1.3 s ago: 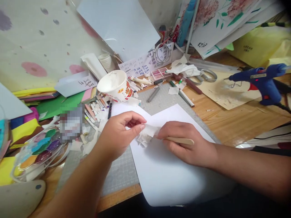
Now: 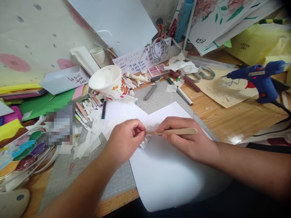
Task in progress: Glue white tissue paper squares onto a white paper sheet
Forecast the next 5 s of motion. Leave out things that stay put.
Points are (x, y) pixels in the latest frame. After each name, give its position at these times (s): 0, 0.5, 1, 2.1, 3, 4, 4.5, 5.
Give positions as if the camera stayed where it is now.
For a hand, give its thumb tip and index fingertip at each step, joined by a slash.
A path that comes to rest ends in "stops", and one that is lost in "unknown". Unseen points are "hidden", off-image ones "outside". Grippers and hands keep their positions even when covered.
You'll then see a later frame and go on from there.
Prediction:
pointed wooden craft stick: (173, 132) (170, 136) (178, 128) (174, 136) (174, 134) (172, 128) (169, 129) (175, 123)
white tissue square: hidden hidden hidden (92, 130) (125, 125) (150, 130) (146, 133) hidden
left hand: (145, 133)/(145, 135) (146, 132)/(145, 135) (143, 134)/(146, 133) (84, 137)/(88, 133) (116, 123)/(116, 124) (145, 130)/(147, 133) (141, 126)/(142, 126) (134, 124)/(135, 123)
right hand: (168, 134)/(160, 137) (164, 139)/(155, 139) (170, 130)/(165, 134) (165, 137)/(161, 142) (168, 138)/(159, 141) (166, 133)/(160, 135) (161, 134)/(156, 136) (165, 127)/(164, 129)

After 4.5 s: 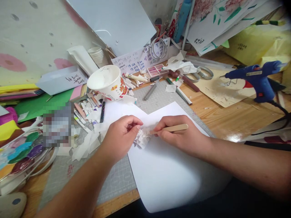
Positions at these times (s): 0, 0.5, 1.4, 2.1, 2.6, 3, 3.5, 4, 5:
pointed wooden craft stick: (169, 129) (175, 122) (190, 112) (260, 167) (214, 143) (188, 133) (180, 138) (184, 141) (177, 144)
left hand: (141, 127)/(142, 126) (133, 124)/(135, 124) (127, 128)/(133, 125) (142, 142)/(150, 129) (133, 134)/(146, 126) (140, 134)/(145, 129) (143, 137)/(147, 133) (145, 139)/(148, 132) (162, 165)/(182, 154)
right hand: (161, 134)/(156, 136) (165, 127)/(164, 129) (182, 113)/(181, 111) (262, 173)/(249, 159) (208, 149)/(190, 147) (194, 149)/(173, 151) (184, 147)/(164, 146) (184, 150)/(168, 146) (182, 156)/(174, 154)

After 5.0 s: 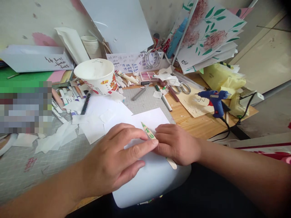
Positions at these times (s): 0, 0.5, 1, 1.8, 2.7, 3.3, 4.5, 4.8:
pointed wooden craft stick: (155, 141) (153, 142) (158, 126) (160, 126) (159, 125) stops
blue hot glue gun: (215, 99) (215, 99) (215, 99) (215, 99) (215, 99) (213, 97) (167, 119) (159, 121)
left hand: (139, 157)/(156, 146) (132, 156)/(157, 155) (127, 140)/(135, 136) (125, 139)/(137, 132) (130, 145)/(134, 133) (133, 131)/(134, 132) (126, 131)/(131, 133) (123, 131)/(127, 137)
right hand: (156, 151)/(151, 150) (152, 151)/(145, 148) (157, 133)/(148, 129) (165, 128)/(152, 124) (167, 124)/(155, 119) (212, 102)/(218, 103) (171, 129)/(168, 127) (167, 129)/(164, 128)

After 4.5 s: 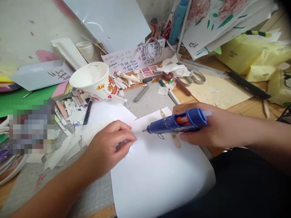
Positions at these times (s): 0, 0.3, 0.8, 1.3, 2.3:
blue hot glue gun: (177, 123) (165, 124) (164, 127) (164, 128) (163, 129)
left hand: (129, 140)/(135, 142) (125, 141)/(131, 146) stops
right hand: (184, 135)/(179, 133) (179, 135)/(174, 134) (177, 137)/(172, 137) (173, 138)/(173, 138) (173, 139)/(173, 138)

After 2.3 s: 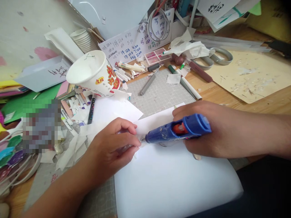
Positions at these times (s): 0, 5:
blue hot glue gun: (179, 130) (193, 144)
right hand: (191, 140)/(191, 139) (200, 144)/(207, 150)

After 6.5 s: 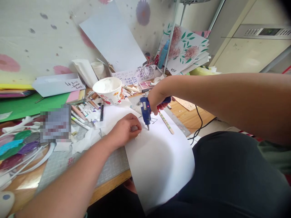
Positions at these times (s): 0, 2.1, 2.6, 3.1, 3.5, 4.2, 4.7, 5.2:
pointed wooden craft stick: (166, 123) (166, 123) (169, 119) (171, 115) (173, 112) (171, 110) (165, 109) (167, 108)
blue hot glue gun: (148, 109) (200, 97) stops
left hand: (140, 131)/(141, 132) (112, 112)/(111, 112) (114, 121)/(114, 119) (108, 121)/(109, 120) (105, 117)/(106, 120) (105, 115)/(106, 115) (116, 88)/(116, 86) (111, 80)/(109, 78)
right hand: (145, 103)/(149, 97) (230, 84)/(228, 82) unknown

